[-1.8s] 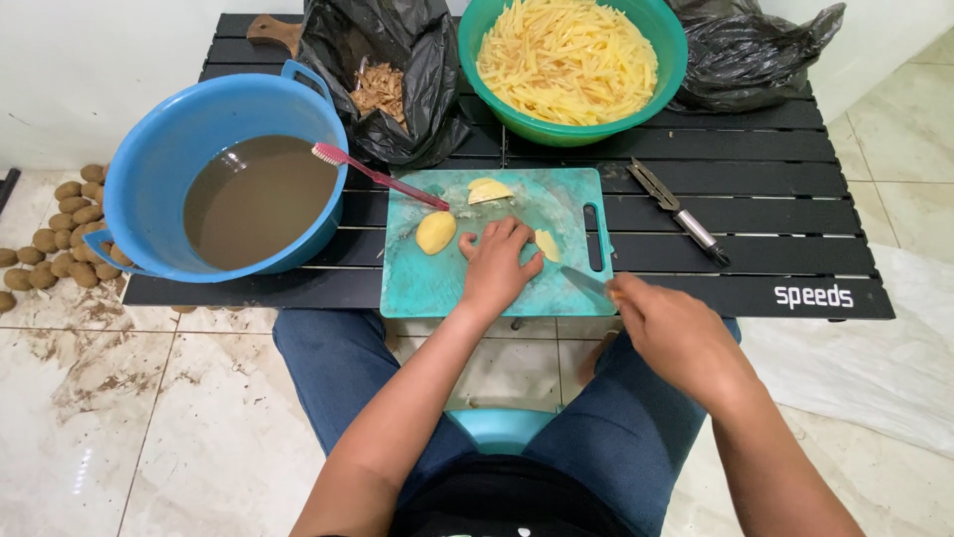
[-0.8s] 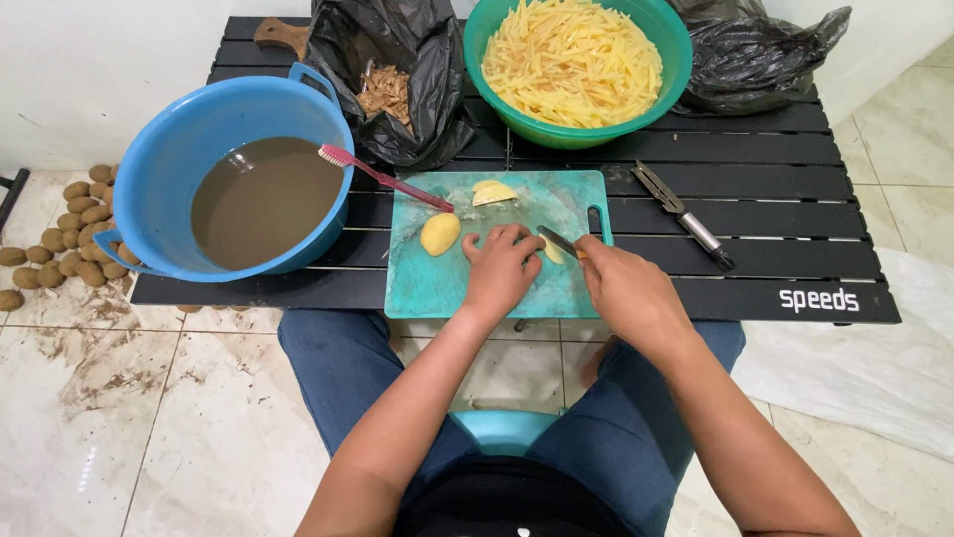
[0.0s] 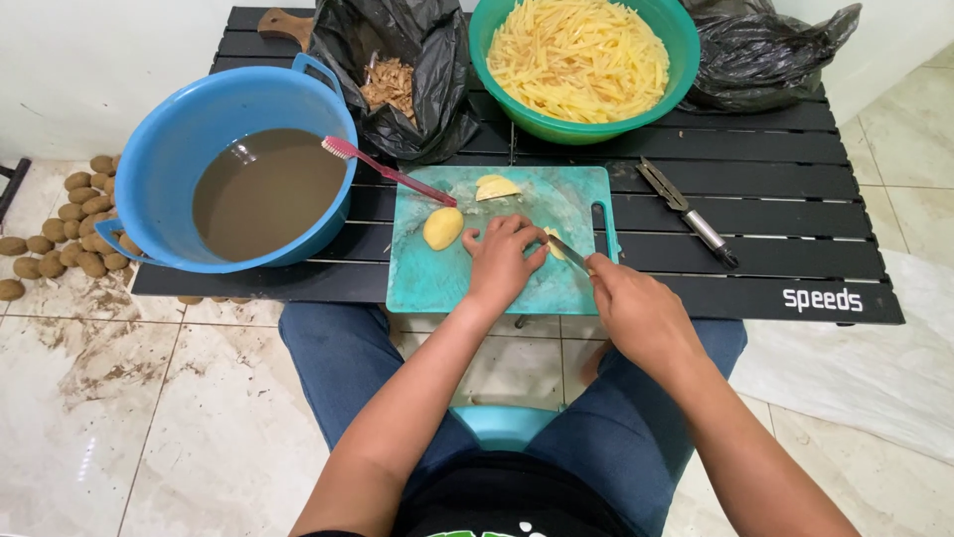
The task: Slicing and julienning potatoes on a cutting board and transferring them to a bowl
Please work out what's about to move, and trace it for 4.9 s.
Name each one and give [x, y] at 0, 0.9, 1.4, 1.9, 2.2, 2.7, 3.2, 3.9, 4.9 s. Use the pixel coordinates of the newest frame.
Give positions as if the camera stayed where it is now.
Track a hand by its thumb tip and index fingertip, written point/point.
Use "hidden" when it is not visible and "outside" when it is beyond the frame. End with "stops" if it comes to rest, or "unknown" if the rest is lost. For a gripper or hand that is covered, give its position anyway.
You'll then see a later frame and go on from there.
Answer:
orange-handled knife: [578, 260] [629, 272] [614, 263] [604, 268] [593, 258] [601, 222] [577, 227] stops
potato slice: [555, 246] [553, 243] [553, 243] [547, 241] [538, 227] [523, 199] [536, 76] [568, 31] hidden
left hand: [544, 253]/[542, 248] [540, 257]/[537, 249] [533, 249]/[537, 249] [523, 238]/[527, 228] [527, 226]/[525, 217] [527, 205]/[537, 211] [553, 82]/[549, 71] [597, 27]/[584, 22] [603, 15]/outside
right hand: [598, 282]/[588, 262] [657, 283]/[640, 267] [638, 267]/[628, 258] [621, 268]/[613, 259] [612, 266]/[603, 250] [622, 239]/[617, 221] [585, 249]/[585, 231] stops

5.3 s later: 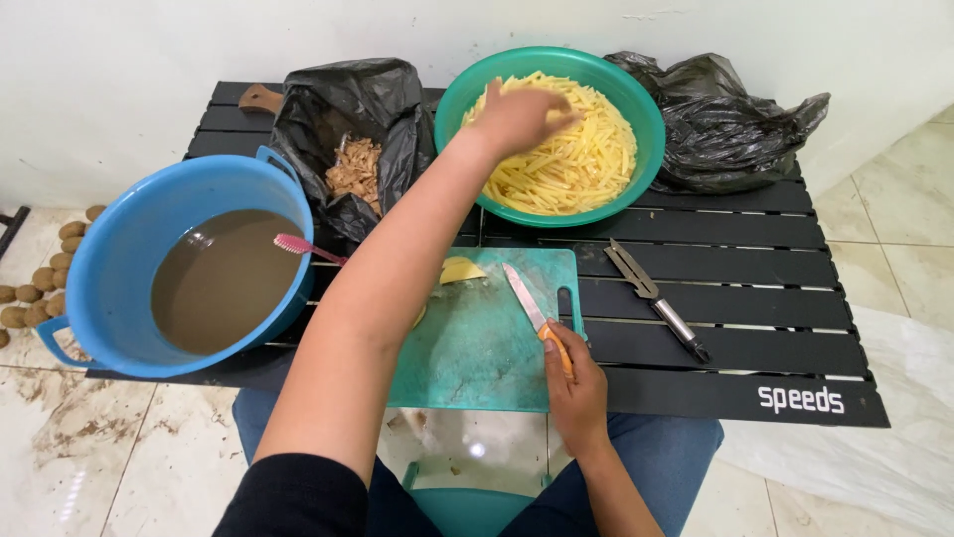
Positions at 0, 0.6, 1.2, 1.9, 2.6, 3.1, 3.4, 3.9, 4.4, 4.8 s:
orange-handled knife: [538, 322] [538, 322] [539, 327] [541, 328] [543, 330] [567, 323] [554, 347] [537, 335] [523, 328] [531, 355]
potato slice: [462, 273] [462, 273] [461, 271] [438, 236] [419, 261] [513, 323] stops
potato slice: [459, 267] [464, 272] [468, 277] [445, 293] [481, 278] stops
left hand: [584, 118]/[572, 117] [483, 265]/[483, 248] [461, 276]/[455, 269] [443, 247]/[440, 238] [432, 266]/[426, 259] [498, 303]/[489, 266] [508, 336]/[503, 314] stops
right hand: [551, 348]/[547, 327] [549, 346]/[549, 321] [555, 349]/[553, 327] [558, 348]/[556, 324] [555, 347]/[554, 326] [582, 343]/[581, 324] [565, 368]/[565, 345] [549, 353]/[545, 331] [539, 344]/[529, 324] [549, 374]/[541, 348]

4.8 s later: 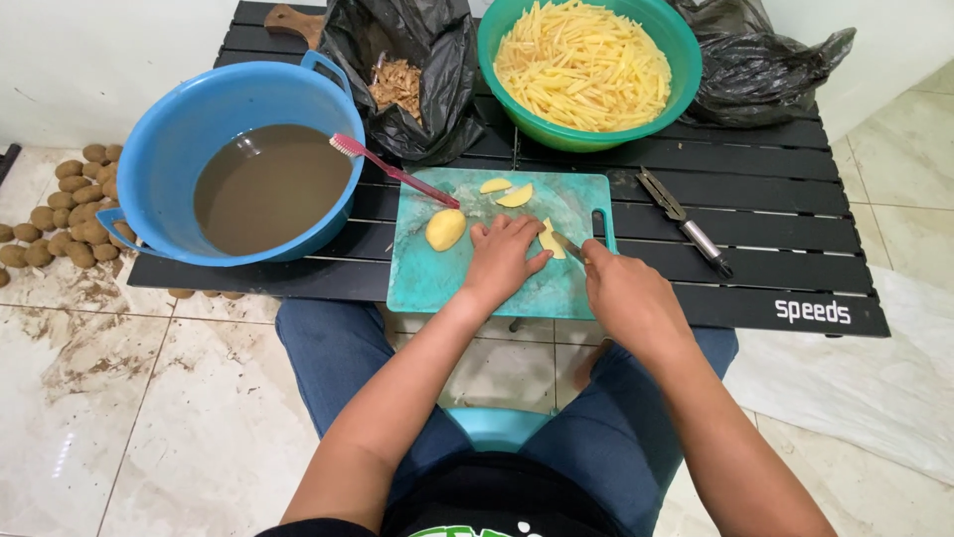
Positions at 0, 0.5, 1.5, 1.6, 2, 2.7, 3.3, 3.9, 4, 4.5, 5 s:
orange-handled knife: [577, 254] [598, 288] [565, 236] [568, 240] [588, 276] [563, 229] [574, 263] [587, 245] [571, 239] [566, 250] [582, 269]
right hand: [596, 268]/[584, 249] [619, 308]/[610, 288] [589, 247]/[575, 228] [592, 253]/[580, 236] [613, 291]/[596, 273] [581, 242]/[570, 229] [599, 280]/[583, 266] [607, 260]/[597, 242] [593, 250]/[581, 233] [586, 271]/[575, 263] [605, 289]/[589, 270]

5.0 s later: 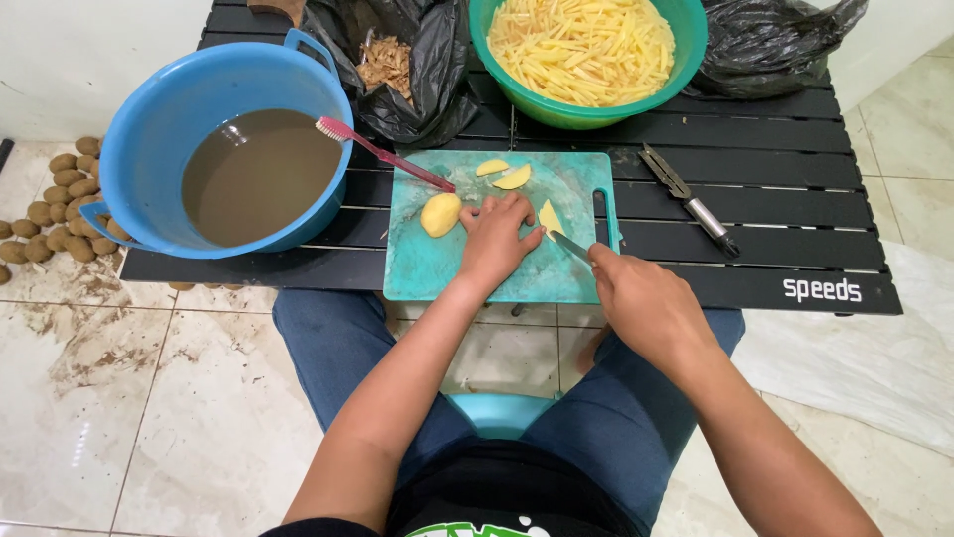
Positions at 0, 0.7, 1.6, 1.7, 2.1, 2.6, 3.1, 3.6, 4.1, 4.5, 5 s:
orange-handled knife: [581, 254] [624, 238] [594, 254] [592, 254] [580, 234] [566, 221] stops
potato slice: [550, 219] [552, 221] [534, 223] [533, 216] [525, 92] [596, 43] [638, 22] hidden hidden hidden hidden
left hand: [540, 234]/[527, 228] [533, 229]/[534, 226] [557, 225]/[556, 217] [554, 217]/[546, 229] [544, 92]/[545, 93] [598, 60]/[608, 45] [636, 29]/[647, 27] [615, 100]/[609, 6] [575, 80]/[614, 37] [589, 107]/[594, 56] outside
right hand: [606, 274]/[589, 254] [650, 242]/[636, 232] [616, 257]/[604, 243] [614, 257]/[602, 242] [601, 243]/[591, 228] [583, 234]/[574, 215] stops

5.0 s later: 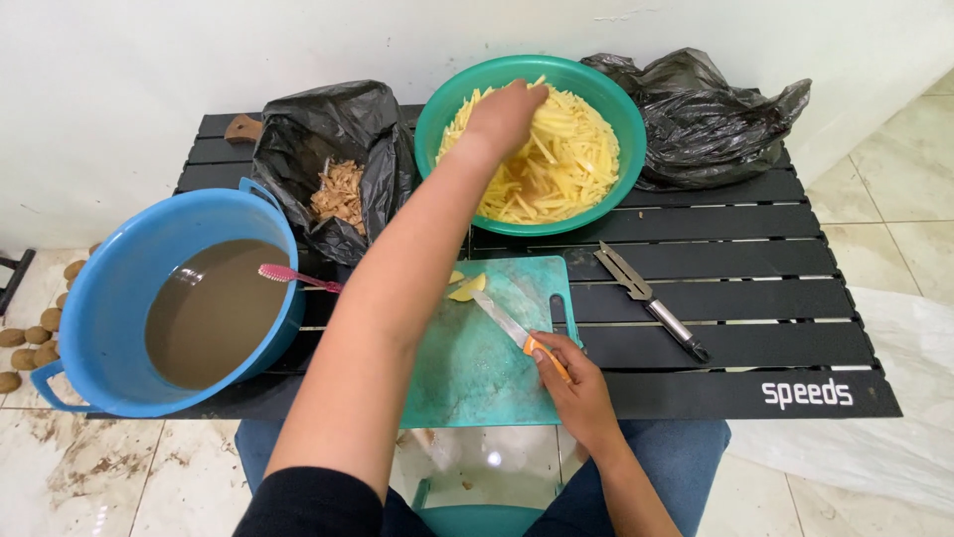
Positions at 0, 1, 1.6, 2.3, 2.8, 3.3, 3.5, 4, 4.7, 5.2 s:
orange-handled knife: [523, 339] [522, 340] [523, 339] [538, 330] [542, 328] [532, 333] [526, 330] [514, 336] [537, 394] [513, 334]
potato slice: [470, 288] [470, 288] [470, 288] [480, 281] [483, 321] [495, 334] [502, 330] stops
left hand: [509, 120]/[542, 101] [528, 180]/[526, 172] [525, 185]/[532, 148] [480, 296]/[474, 278] [479, 314]/[474, 298] [494, 351]/[483, 327] [504, 347]/[492, 325] stops
right hand: [539, 355]/[527, 337] [539, 357]/[530, 335] [538, 356]/[530, 334] [551, 346]/[547, 325] [554, 344]/[549, 324] [543, 345]/[538, 329] [536, 345]/[532, 323] [531, 350]/[523, 330] [559, 417]/[551, 389] [529, 349]/[525, 332]

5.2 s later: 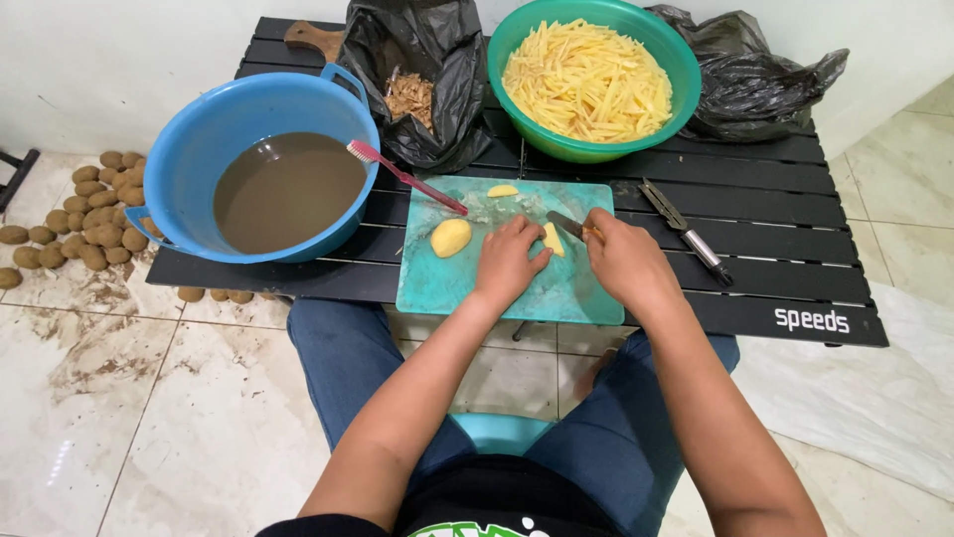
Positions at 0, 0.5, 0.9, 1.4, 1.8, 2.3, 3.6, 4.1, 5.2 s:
orange-handled knife: [577, 230] [574, 240] [591, 276] [580, 237] [566, 236] [578, 257] [573, 250] [588, 271] [596, 262]
right hand: [593, 241]/[585, 231] [591, 251]/[580, 237] [613, 288]/[599, 275] [594, 248]/[590, 240] [586, 248]/[573, 232] [596, 276]/[583, 259] [594, 271]/[582, 249] [605, 288]/[595, 272] [611, 265]/[602, 257]

